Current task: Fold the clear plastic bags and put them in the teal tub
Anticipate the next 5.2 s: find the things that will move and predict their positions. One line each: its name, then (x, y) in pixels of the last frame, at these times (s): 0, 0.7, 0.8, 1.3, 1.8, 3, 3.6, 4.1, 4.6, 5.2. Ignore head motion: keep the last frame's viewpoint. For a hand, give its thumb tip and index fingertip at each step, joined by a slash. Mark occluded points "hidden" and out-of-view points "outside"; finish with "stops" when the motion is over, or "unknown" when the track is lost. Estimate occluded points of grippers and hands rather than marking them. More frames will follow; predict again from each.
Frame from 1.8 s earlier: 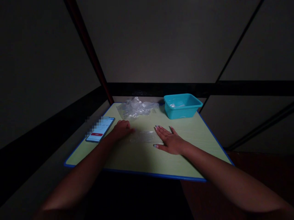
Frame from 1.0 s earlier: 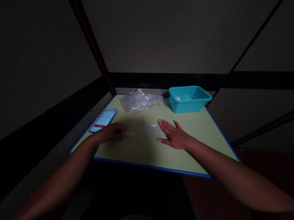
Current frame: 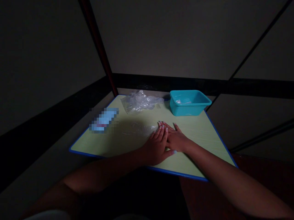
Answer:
flat clear plastic bag: (142, 130) (145, 131) (145, 132) (145, 129) (152, 131) (146, 130) (151, 130) (146, 128) (152, 130) (146, 128)
left hand: (176, 152)/(167, 131) (139, 131)/(138, 122) (137, 130)/(135, 120) (168, 140)/(163, 126) (147, 133)/(144, 122) (141, 127)/(142, 118) (141, 127)/(141, 118) (141, 127)/(141, 118) (142, 126)/(141, 117) (167, 141)/(163, 127)
right hand: (160, 141)/(158, 125) (156, 141)/(158, 124) (156, 141)/(158, 123) (160, 141)/(160, 124) (159, 142)/(164, 123) (141, 135)/(145, 123) (163, 135)/(171, 124) (143, 128)/(149, 119) (163, 134)/(170, 122) (168, 134)/(170, 123)

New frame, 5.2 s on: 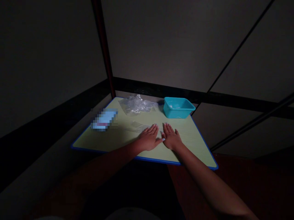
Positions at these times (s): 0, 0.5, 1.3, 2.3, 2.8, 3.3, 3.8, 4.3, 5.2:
flat clear plastic bag: (143, 128) (146, 129) (154, 129) stops
left hand: (163, 139)/(159, 128) (137, 128)/(138, 120) (157, 133)/(154, 124) (151, 125)/(152, 121) (150, 144)/(156, 132) (151, 143)/(156, 133) (151, 143)/(157, 132) (151, 143)/(156, 132) (151, 131)/(154, 123)
right hand: (163, 133)/(164, 124) (160, 133)/(164, 124) (162, 133)/(164, 124) (163, 120)/(164, 122) (162, 133)/(166, 128) (163, 132)/(165, 131) (162, 132)/(163, 128) (162, 129)/(161, 126) (164, 128)/(166, 125)

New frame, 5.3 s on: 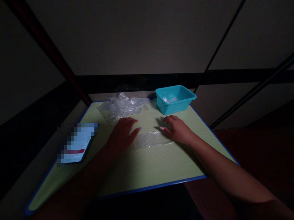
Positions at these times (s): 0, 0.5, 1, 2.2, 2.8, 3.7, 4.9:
flat clear plastic bag: (147, 139) (135, 141) stops
left hand: (138, 129)/(138, 123) (126, 136)/(122, 133) (124, 137)/(122, 135) (129, 138)/(127, 133) (125, 138)/(123, 136) (123, 137)/(121, 141) (117, 144)/(127, 141)
right hand: (161, 128)/(162, 123) (145, 156)/(138, 140) (145, 155)/(138, 141) (145, 155)/(138, 141) (144, 155)/(137, 141) (144, 153)/(138, 140) (134, 147)/(132, 131)

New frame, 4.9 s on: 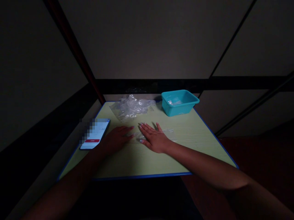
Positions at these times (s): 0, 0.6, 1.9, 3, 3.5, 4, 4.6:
flat clear plastic bag: (142, 136) (142, 139) (142, 140) (139, 139) (143, 136) (154, 135) (155, 135)
left hand: (126, 139)/(134, 136) (140, 143)/(140, 131) (140, 144)/(134, 133) (132, 144)/(128, 133) (143, 141)/(138, 129) (147, 144)/(148, 133) (149, 147)/(151, 137)
right hand: (140, 141)/(139, 127) (140, 145)/(138, 130) (140, 146)/(139, 129) (139, 146)/(138, 129) (141, 145)/(139, 128) (169, 123)/(169, 123) (170, 133)/(173, 131)

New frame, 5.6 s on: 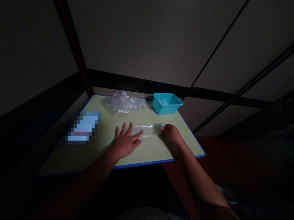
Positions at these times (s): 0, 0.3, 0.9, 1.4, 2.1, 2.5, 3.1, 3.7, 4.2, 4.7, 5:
flat clear plastic bag: (144, 131) (145, 130) (143, 131) (143, 131) (143, 130) (144, 131) (144, 130) (137, 128) (127, 131) (142, 129) (143, 130)
right hand: (161, 128)/(164, 131) (163, 125)/(162, 127) (155, 126)/(157, 121) (155, 127)/(158, 123) (156, 126)/(161, 128) (157, 125)/(161, 126) (158, 124)/(162, 120) (137, 120)/(139, 115) (124, 130)/(124, 127) (152, 125)/(154, 119) (157, 126)/(160, 122)

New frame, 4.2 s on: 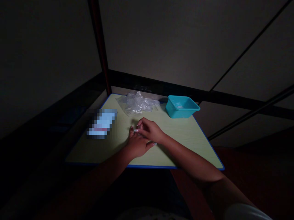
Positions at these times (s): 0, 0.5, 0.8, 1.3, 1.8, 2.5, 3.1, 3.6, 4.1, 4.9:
flat clear plastic bag: (140, 131) (155, 131) (156, 131) (156, 129) (145, 130) (153, 129) (155, 130) (158, 133) (153, 133) (159, 134)
right hand: (138, 130)/(139, 127) (166, 128)/(168, 122) (171, 129)/(174, 125) (169, 126)/(173, 122) (145, 132)/(144, 127) (155, 133)/(158, 122) (165, 127)/(171, 120) (172, 130)/(175, 123) (161, 142)/(157, 128) (171, 132)/(172, 127)

